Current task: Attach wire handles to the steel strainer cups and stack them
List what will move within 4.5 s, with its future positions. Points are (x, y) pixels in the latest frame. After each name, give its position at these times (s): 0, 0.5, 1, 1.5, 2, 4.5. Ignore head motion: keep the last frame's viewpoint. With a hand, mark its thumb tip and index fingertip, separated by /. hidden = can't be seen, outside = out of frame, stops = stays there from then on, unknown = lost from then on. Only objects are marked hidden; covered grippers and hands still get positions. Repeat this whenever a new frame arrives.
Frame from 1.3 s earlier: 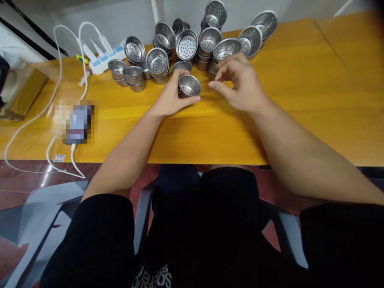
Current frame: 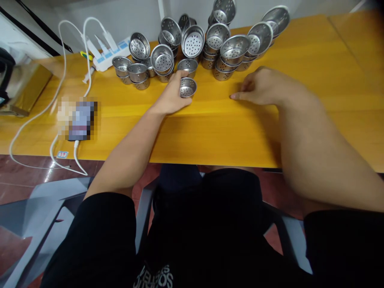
thin curved wire handle: (235, 93) (236, 94) (249, 88) stops
left hand: (186, 101)/(189, 76) (188, 101)/(190, 78) (192, 109)/(190, 83) (191, 106)/(186, 79) (192, 103)/(184, 75) (181, 111)/(177, 82)
right hand: (232, 97)/(240, 96) (234, 92)/(245, 92) (205, 104)/(212, 110) (206, 105)/(213, 109) (207, 103)/(213, 107) (250, 34)/(235, 38)

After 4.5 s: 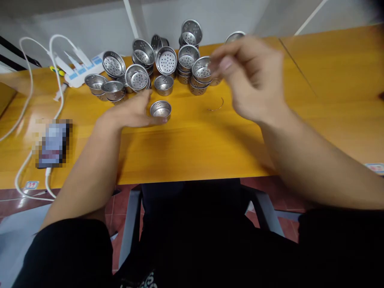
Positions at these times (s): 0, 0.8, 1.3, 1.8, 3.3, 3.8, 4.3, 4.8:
perforated steel strainer cup: (113, 90) (113, 88) (145, 95) (178, 103) (173, 101) (158, 98) (154, 95) (159, 100)
thin curved wire handle: hidden hidden hidden hidden (184, 104) (202, 109) (210, 105) (210, 106)
left hand: (162, 127)/(155, 99) (162, 97)/(138, 87) unknown
right hand: (211, 66)/(200, 67) (194, 103)/(196, 107) (193, 103)/(196, 108) (184, 111)/(177, 93) (176, 118)/(176, 105) (196, 116)/(205, 109) (203, 110)/(214, 107) (204, 104)/(212, 101)

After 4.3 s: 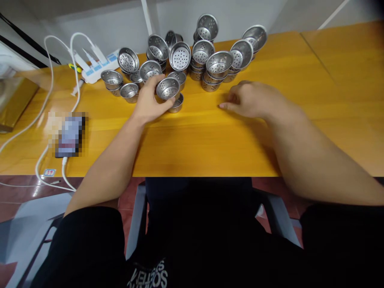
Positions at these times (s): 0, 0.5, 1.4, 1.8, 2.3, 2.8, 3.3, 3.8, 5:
perforated steel strainer cup: (167, 90) (171, 95) (174, 99) stops
perforated steel strainer cup: (130, 93) (130, 93) (130, 90) (126, 81) (181, 93) (186, 97) (187, 97) (169, 84) (173, 86)
thin curved wire handle: hidden hidden hidden hidden hidden (196, 97) (198, 98) (207, 100) (212, 106)
left hand: (177, 101)/(167, 77) (178, 108)/(171, 85) (135, 93)/(124, 85) (136, 80)/(124, 83) (191, 110)/(176, 73) (192, 110)/(192, 83) (189, 112)/(193, 81) (180, 95)/(168, 67) (181, 103)/(167, 64)
right hand: (215, 107)/(227, 104) (217, 101)/(225, 98) (215, 92)/(218, 94) (216, 94)/(219, 96) (196, 110)/(187, 91) (190, 117)/(181, 107) (191, 114)/(183, 98) (201, 105)/(197, 96) (217, 81)/(211, 75)

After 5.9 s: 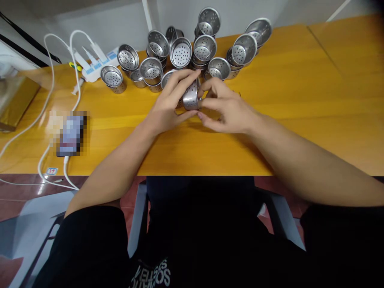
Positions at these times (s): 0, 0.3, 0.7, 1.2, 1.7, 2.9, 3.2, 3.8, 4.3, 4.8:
perforated steel strainer cup: (191, 94) (191, 95) (190, 96) (173, 74) (171, 75) (175, 77) (175, 77) (172, 70) stops
perforated steel strainer cup: (218, 70) (218, 70) (218, 70) (218, 70) (218, 70) (221, 69) (219, 71) hidden (203, 89) (199, 89)
thin curved wire handle: (200, 93) (204, 88) (205, 96) (213, 91) (209, 106) (210, 107) (210, 107) hidden hidden hidden
left hand: (191, 118)/(196, 73) (191, 120)/(194, 78) (190, 125)/(193, 80) (180, 97)/(161, 46) (173, 90)/(158, 54) (181, 101)/(160, 54) (181, 102)/(162, 55) (193, 116)/(188, 60) (190, 122)/(193, 73) (191, 124)/(195, 74)
right hand: (192, 121)/(191, 113) (199, 115)/(198, 107) (199, 113)/(201, 109) (210, 98)/(210, 92) (204, 114)/(208, 109) (213, 83)/(210, 80) (211, 84)/(213, 85) (204, 99)/(202, 95) (198, 111)/(197, 107) (199, 107)/(197, 103)

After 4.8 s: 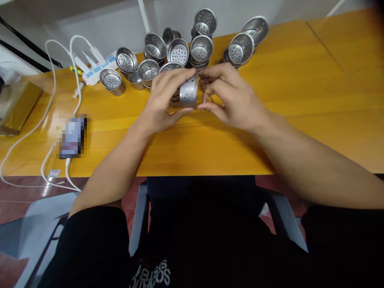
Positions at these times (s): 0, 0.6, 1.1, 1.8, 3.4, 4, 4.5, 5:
perforated steel strainer cup: (176, 104) (176, 104) (176, 104) (176, 104) (151, 107) (102, 103) (103, 99) (103, 99)
perforated steel strainer cup: (175, 98) (175, 98) (175, 98) (175, 98) (148, 101) (96, 98) (100, 97) (100, 97)
perforated steel strainer cup: (173, 91) (173, 91) (173, 91) (173, 91) (145, 95) (89, 92) (93, 92) (93, 92)
perforated steel strainer cup: (170, 71) (170, 71) (170, 71) (170, 71) (141, 89) (82, 87) stops
perforated steel strainer cup: (188, 92) (166, 67) (163, 65) (172, 70) (135, 80) (72, 80) stops
perforated steel strainer cup: (110, 79) (110, 79) (110, 79) (110, 79) (110, 79) (110, 79) (110, 79) (133, 93)
perforated steel strainer cup: (118, 90) (118, 90) (118, 90) (118, 90) (118, 90) (118, 90) (141, 101) (166, 113)
thin curved wire handle: (204, 94) (205, 93) (204, 106) (199, 107) stops
left hand: (190, 124)/(193, 75) (174, 102)/(153, 45) (167, 87)/(149, 46) (176, 90)/(164, 56) (151, 104)/(143, 76) (96, 91)/(88, 87) (152, 98)/(138, 87) (143, 107)/(137, 102)
right hand: (196, 108)/(195, 103) (199, 102)/(194, 91) (198, 111)/(203, 107) (196, 110)/(198, 106) (200, 107)/(201, 103) (197, 109)/(197, 105) stops

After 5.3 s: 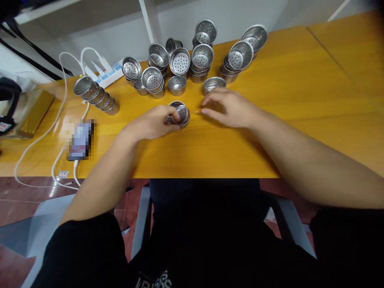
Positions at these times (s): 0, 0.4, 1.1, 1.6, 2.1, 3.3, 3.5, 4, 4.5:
perforated steel strainer cup: (178, 114) (198, 120) (191, 103) (190, 103) (190, 105) (175, 104) (175, 104) (173, 103) (170, 101)
perforated steel strainer cup: (182, 124) (201, 129) (199, 124) (199, 124) (199, 124) (199, 124) (199, 124) (191, 107) (193, 110)
thin curved wire handle: hidden hidden (193, 102) (194, 103) (202, 103) (221, 100) (219, 102) hidden hidden
left hand: (179, 129)/(177, 124) (203, 138)/(199, 109) (196, 121)/(192, 90) (196, 121)/(192, 90) (195, 121)/(193, 91) (185, 112)/(176, 87) (197, 132)/(194, 97) (200, 126)/(192, 94) (201, 129)/(196, 96)
right hand: (198, 113)/(198, 109) (199, 111)/(201, 108) (195, 114)/(186, 99) (195, 116)/(188, 108) (194, 119)/(194, 108) (215, 104)/(223, 97) (212, 107)/(221, 100) (211, 116)/(216, 108) (201, 112)/(191, 107)

